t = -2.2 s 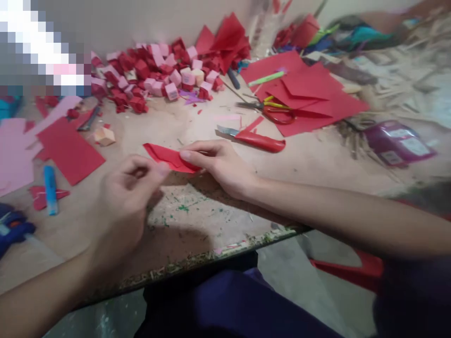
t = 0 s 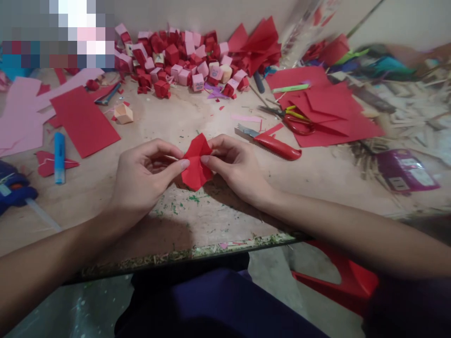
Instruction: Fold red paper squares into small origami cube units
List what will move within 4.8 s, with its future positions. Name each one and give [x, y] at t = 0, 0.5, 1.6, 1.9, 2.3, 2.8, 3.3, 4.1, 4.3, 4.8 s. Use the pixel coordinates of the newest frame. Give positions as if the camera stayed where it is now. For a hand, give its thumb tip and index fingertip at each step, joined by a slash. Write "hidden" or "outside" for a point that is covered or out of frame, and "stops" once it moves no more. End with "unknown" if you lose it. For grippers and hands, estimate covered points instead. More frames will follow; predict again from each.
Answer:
small folded red paper: [197, 162] [197, 170] [205, 179] [208, 175] [200, 184] [193, 172] [195, 174] [202, 175] stops
left hand: [190, 160]/[185, 160] [191, 163]/[193, 162] [196, 164]/[192, 163] [199, 164]/[192, 166] [198, 167]/[193, 167] [187, 157]/[185, 159] [192, 159]/[188, 160] [201, 169]/[197, 166] [199, 170]/[197, 169] [193, 164]/[194, 165]
right hand: [199, 158]/[203, 153] [199, 163]/[205, 160] [195, 163]/[197, 167] [196, 165]/[199, 163] [194, 166]/[196, 170] [198, 158]/[204, 159] [198, 165]/[195, 170] [196, 166]/[196, 156] [197, 169]/[194, 160] [197, 161]/[199, 162]

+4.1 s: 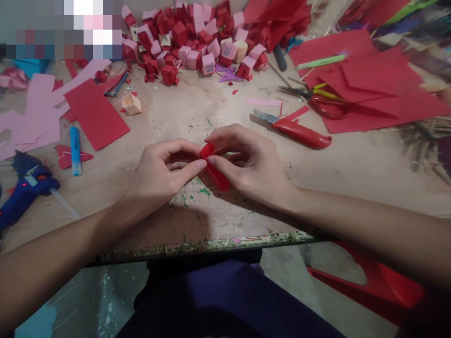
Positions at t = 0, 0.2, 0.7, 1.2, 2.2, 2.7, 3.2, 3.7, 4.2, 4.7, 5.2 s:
small folded red paper: [213, 167] [212, 170] [210, 168] [211, 176] [200, 176] [203, 178] [209, 175] [206, 177] [204, 178] [204, 177] [210, 176]
left hand: [211, 160]/[208, 158] [209, 162]/[208, 161] [202, 156]/[203, 156] [199, 165]/[204, 173] [195, 157]/[197, 161] [196, 158]/[198, 166] [201, 158]/[206, 161] [198, 160]/[207, 159] [200, 159]/[208, 160] [194, 159]/[205, 159] [199, 163]/[207, 161]
right hand: [206, 157]/[206, 146] [207, 161]/[204, 151] [207, 152]/[209, 153] [204, 157]/[204, 161] [202, 157]/[206, 159] [201, 160]/[206, 160] [206, 152]/[209, 153] [203, 157]/[207, 156] [203, 159]/[206, 157] [196, 170]/[202, 162] [208, 162]/[203, 169]

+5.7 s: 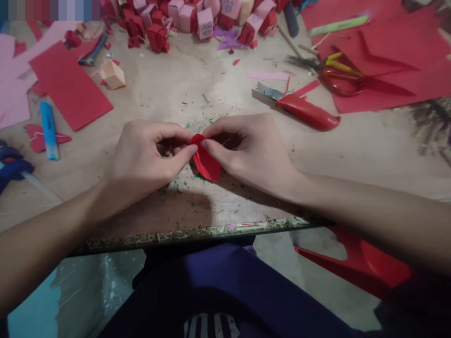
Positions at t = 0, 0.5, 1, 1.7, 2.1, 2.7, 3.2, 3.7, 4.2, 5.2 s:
small folded red paper: [204, 159] [201, 156] [203, 158] [201, 156] [199, 152] [200, 149] [201, 150] [200, 149] [199, 154] [194, 158]
left hand: [194, 145]/[198, 149] [188, 142]/[193, 150] [189, 145]/[196, 152] [192, 140]/[197, 147] [188, 135]/[193, 140] [186, 136]/[188, 147] [188, 136]/[191, 146] [187, 138]/[187, 150] [185, 136]/[189, 144] [185, 140]/[192, 138]
right hand: [209, 143]/[199, 151] [208, 143]/[196, 149] [211, 146]/[195, 154] [203, 130]/[201, 144] [199, 130]/[199, 134] [206, 141]/[201, 153] [202, 142]/[201, 149] [201, 147]/[196, 154] [196, 131]/[196, 131] [194, 133]/[201, 134]

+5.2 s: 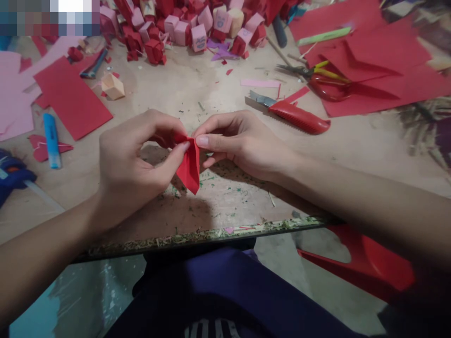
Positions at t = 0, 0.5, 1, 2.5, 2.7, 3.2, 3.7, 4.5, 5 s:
small folded red paper: [190, 164] [196, 163] [191, 167] [184, 142] [192, 141] [185, 120] [185, 116] [201, 134] [195, 128]
left hand: [181, 147]/[188, 145] [190, 148]/[194, 145] [188, 146]/[194, 147] [194, 128]/[180, 137] [193, 137]/[173, 134] [190, 130]/[183, 131] [190, 130]/[179, 130] [199, 147]/[197, 146] [197, 142]/[195, 140]
right hand: [188, 140]/[196, 141] [191, 136]/[198, 138] [190, 142]/[196, 142] [187, 153]/[189, 128] [188, 161]/[198, 125] [193, 120]/[203, 125] [193, 126]/[204, 126] [196, 144]/[200, 127] [197, 131]/[204, 128]

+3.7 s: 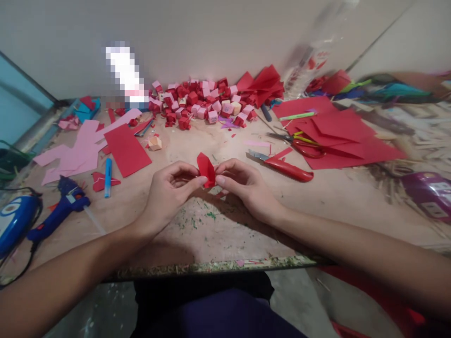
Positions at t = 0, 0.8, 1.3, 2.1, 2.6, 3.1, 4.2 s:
small folded red paper: [206, 171] [215, 182] [211, 177] [210, 184] [213, 185] [213, 186] [208, 186]
left hand: [209, 180]/[201, 179] [213, 190]/[212, 190] [212, 186]/[211, 185] [211, 183]/[204, 181] [214, 186]/[211, 182] [213, 187]/[211, 187] [208, 183]/[205, 182]
right hand: [212, 179]/[218, 177] [211, 188]/[214, 176] [213, 180]/[217, 178] [212, 186]/[214, 186] [209, 186]/[209, 167] [210, 187]/[210, 172] [210, 187]/[212, 189]

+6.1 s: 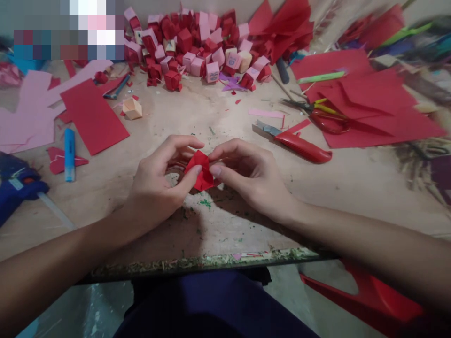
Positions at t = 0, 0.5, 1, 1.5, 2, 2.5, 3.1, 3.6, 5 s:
small folded red paper: [202, 172] [201, 171] [203, 178] [206, 179] [205, 182] [209, 160] [208, 165] [214, 169] [211, 171]
left hand: [197, 168]/[201, 147] [198, 166]/[199, 148] [193, 170]/[203, 154] [200, 164]/[202, 163] [201, 163]/[205, 163] [205, 162]/[199, 162] [203, 163]/[195, 156] [211, 171]/[210, 163] [208, 170]/[211, 168]
right hand: [205, 168]/[212, 163] [206, 169]/[206, 165] [206, 172]/[207, 168] [208, 168]/[210, 168] [205, 170]/[204, 168] [209, 164]/[220, 158] [214, 166]/[218, 161] [209, 166]/[210, 150] [212, 166]/[217, 163]

